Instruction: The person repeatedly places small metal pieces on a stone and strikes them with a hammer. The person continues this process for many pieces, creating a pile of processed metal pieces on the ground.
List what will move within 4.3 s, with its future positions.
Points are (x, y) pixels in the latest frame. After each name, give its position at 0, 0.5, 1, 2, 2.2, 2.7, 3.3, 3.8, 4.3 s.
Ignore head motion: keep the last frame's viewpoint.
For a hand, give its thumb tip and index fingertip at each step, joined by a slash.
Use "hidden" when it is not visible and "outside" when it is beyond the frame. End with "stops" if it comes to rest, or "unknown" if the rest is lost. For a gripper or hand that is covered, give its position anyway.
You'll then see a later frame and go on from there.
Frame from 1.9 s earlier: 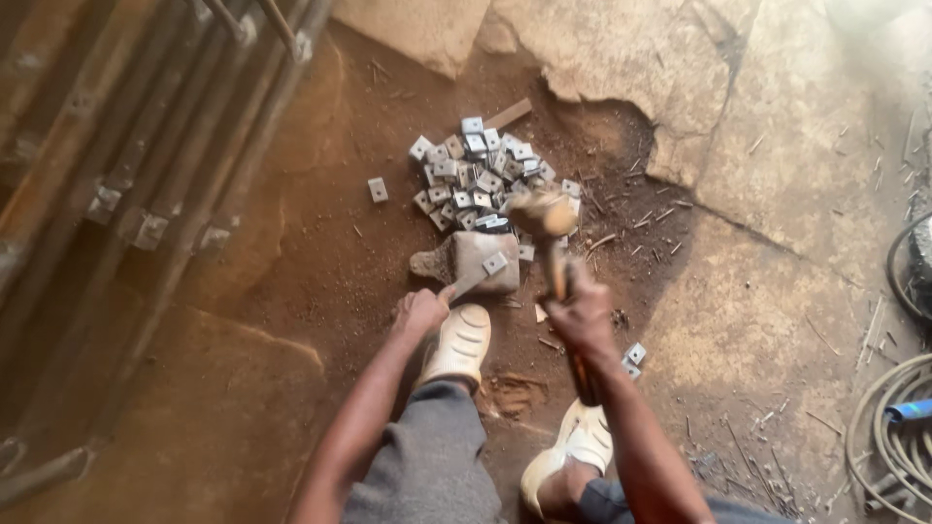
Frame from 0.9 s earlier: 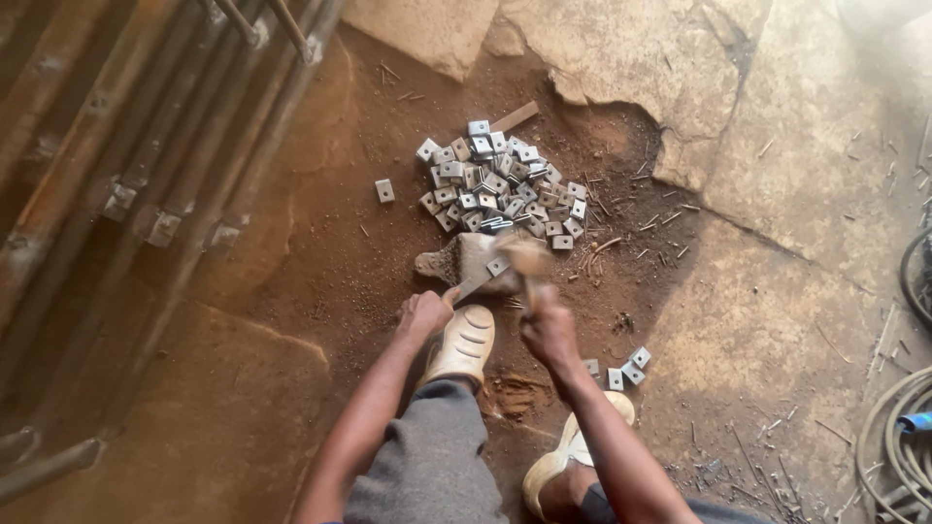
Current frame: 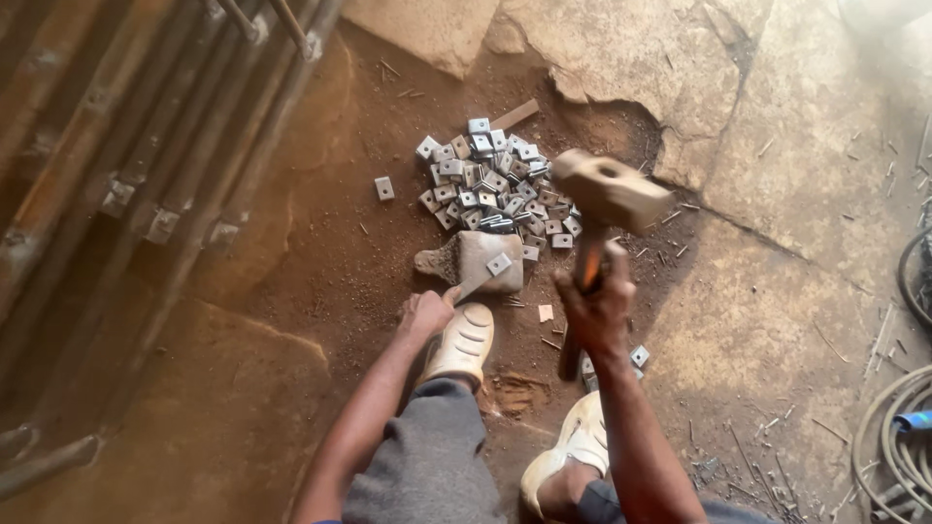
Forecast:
sledge hammer with metal handle: (593, 245) (534, 357) (530, 429) (533, 434) (533, 434) (533, 434) (533, 434) (531, 431) (654, 307)
flat metal strip: (470, 284) (472, 285) (474, 259) (482, 288) (476, 287) (450, 283) (466, 282) stops
small folded metal clip with hole: (499, 263) (500, 264) (515, 228) hidden hidden hidden hidden hidden hidden
small folded metal clip with hole: (588, 365) (588, 365) (588, 365) (574, 305) (546, 274) (508, 254) (498, 265) stops
left hand: (459, 291)/(438, 308) (462, 289)/(440, 304) (447, 290)/(445, 289) (454, 312)/(449, 310) (447, 311)/(441, 316) (423, 304)/(416, 318) (448, 284)/(434, 308) (453, 279)/(429, 295) (451, 280)/(429, 298)
right hand: (562, 271)/(589, 256) (526, 373)/(538, 342) (525, 432)/(551, 417) (568, 321)/(576, 306) (535, 287)/(543, 271) (519, 256)/(516, 244) (492, 282)/(498, 271) (520, 429)/(535, 437) (615, 331)/(624, 336)

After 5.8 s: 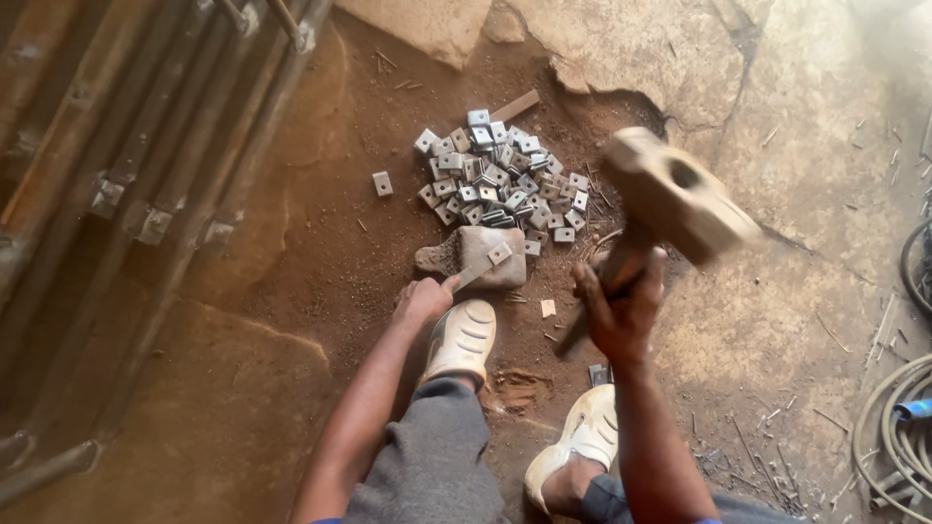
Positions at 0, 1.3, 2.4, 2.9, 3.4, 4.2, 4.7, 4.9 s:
sledge hammer with metal handle: (638, 245) (609, 264) (534, 426) stops
flat metal strip: (472, 272) (473, 271) (459, 251) (455, 221) (423, 283) (421, 279) (424, 271) (434, 270)
small folded metal clip with hole: hidden hidden (620, 372) (620, 372) (611, 368) (598, 362) (562, 279) (504, 249)
left hand: (457, 276)/(436, 292) (457, 276)/(436, 292) (437, 282)/(431, 284) (426, 253)/(423, 260) (397, 311)/(394, 316) (394, 309)/(391, 315) (401, 299)/(399, 301) (406, 299)/(404, 306)
right hand: (585, 268)/(602, 267) (558, 268)/(565, 268) (519, 439)/(541, 397) (527, 418)/(549, 394) (586, 378)/(618, 369) (583, 379)/(609, 362) (553, 293)/(559, 279) (509, 254)/(495, 243)

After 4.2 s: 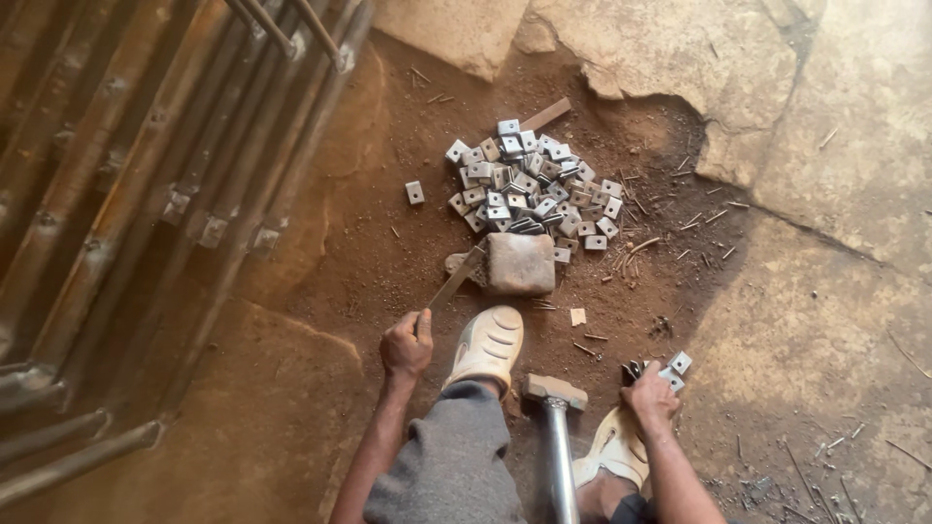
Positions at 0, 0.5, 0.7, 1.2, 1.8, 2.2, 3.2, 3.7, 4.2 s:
sledge hammer with metal handle: (558, 437) (558, 437) (558, 437) (558, 437) (558, 437) (558, 437) (726, 276) (685, 228) (612, 256)
flat metal strip: (453, 282) (456, 274) (465, 274) (482, 283) (493, 274) (496, 275) stops
small folded metal clip with hole: (635, 373) (594, 285) (534, 253) stops
left hand: (425, 310)/(424, 316) (432, 301)/(431, 303) (437, 301)/(436, 308) (454, 295)/(444, 314) (473, 274)/(454, 295) (474, 275)/(452, 286) (481, 277)/(459, 291) stops
right hand: (621, 390)/(649, 374) (586, 300)/(592, 285) (541, 259)/(527, 248) (529, 268)/(526, 244) (526, 266)/(519, 260) (558, 320)/(568, 316) (604, 266)/(615, 260) (631, 252)/(662, 231) (593, 278)/(611, 252)

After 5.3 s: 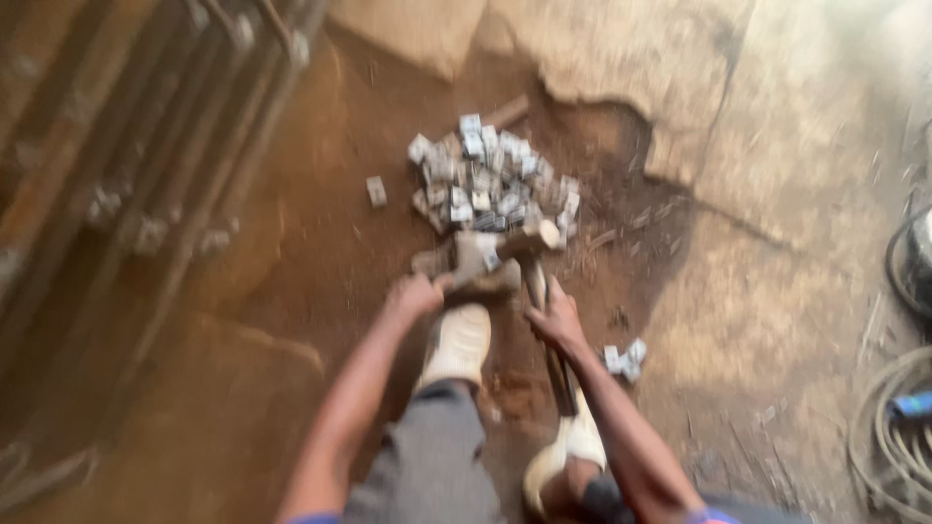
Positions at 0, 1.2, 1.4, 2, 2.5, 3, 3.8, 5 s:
sledge hammer with metal handle: (536, 288) (529, 289) (547, 275) (542, 390) (533, 442) (533, 443) (535, 444) (530, 434)
flat metal strip: (463, 274) (465, 280) (468, 281) (463, 285) (450, 295) (445, 248) (481, 246) (400, 286)
left hand: (448, 281)/(420, 288) (452, 282)/(424, 292) (452, 284)/(427, 297) (446, 295)/(426, 304) (418, 323)/(409, 328) (439, 259)/(427, 274) (455, 252)/(440, 256) (379, 305)/(371, 316)
right hand: (530, 314)/(540, 286) (528, 311)/(532, 284) (542, 302)/(556, 271) (525, 421)/(537, 401) (518, 447)/(538, 413) (532, 420)/(551, 398) (549, 411)/(567, 397) (599, 358)/(610, 358)

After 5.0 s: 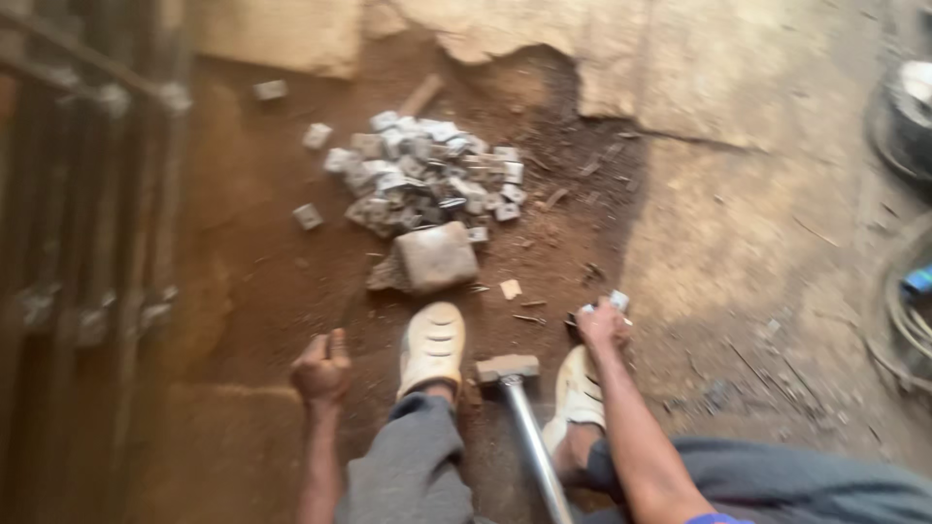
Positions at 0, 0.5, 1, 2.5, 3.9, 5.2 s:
sledge hammer with metal handle: (521, 412) (521, 412) (521, 412) (522, 417) (529, 242) (469, 286)
flat metal strip: (354, 303) (368, 300) (381, 297) (415, 282) stops
small folded metal clip with hole: (588, 310) (556, 270) (452, 259) (433, 263) stops
left hand: (337, 329)/(335, 341) (347, 335)/(347, 349) (360, 334)/(361, 351) (393, 294)/(376, 313) (401, 297)/(386, 317) (400, 294)/(386, 315)
right hand: (586, 310)/(598, 306) (557, 269)/(555, 271) (462, 262)/(459, 249) (515, 408)/(533, 414) (500, 251)/(521, 223) (479, 282)/(480, 274)

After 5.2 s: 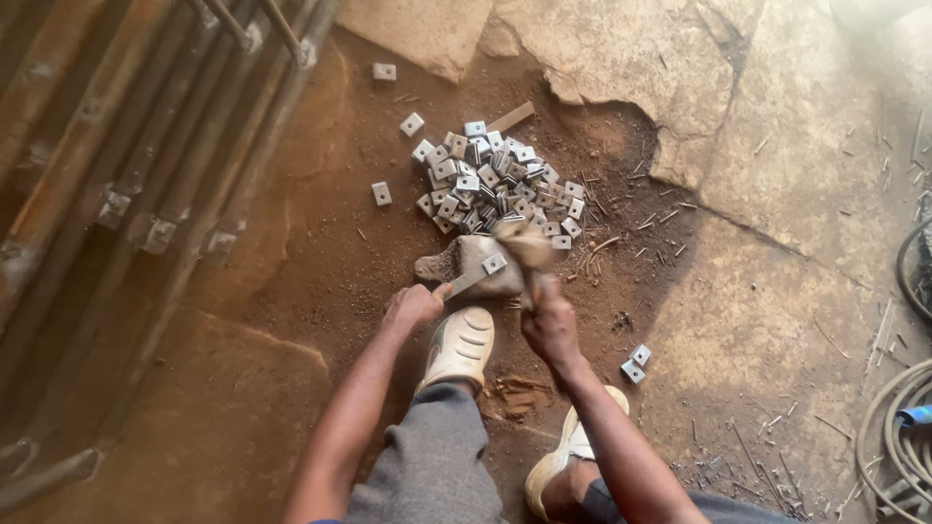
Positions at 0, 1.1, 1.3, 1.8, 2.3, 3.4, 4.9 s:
sledge hammer with metal handle: (536, 288) (538, 424) (540, 430) stops
flat metal strip: (466, 279) (475, 253) (472, 232) (451, 251) (460, 253) (431, 278) (463, 278)
small folded metal clip with hole: (494, 263) (513, 223) hidden hidden hidden hidden hidden
small folded metal clip with hole: (641, 355) (641, 355) (641, 355) (641, 355) (653, 354) (518, 262) (494, 261)
left hand: (448, 281)/(424, 298) (446, 277)/(439, 284) (446, 270)/(441, 274) (430, 281)/(424, 283) (439, 290)/(434, 292) (408, 312)/(403, 323) (439, 287)/(418, 310)
right hand: (529, 290)/(533, 284) (532, 446)/(550, 427) (531, 435)/(552, 411) (547, 392)/(563, 383) (638, 350)/(664, 356) (507, 265)/(502, 264) (497, 262)/(490, 262)

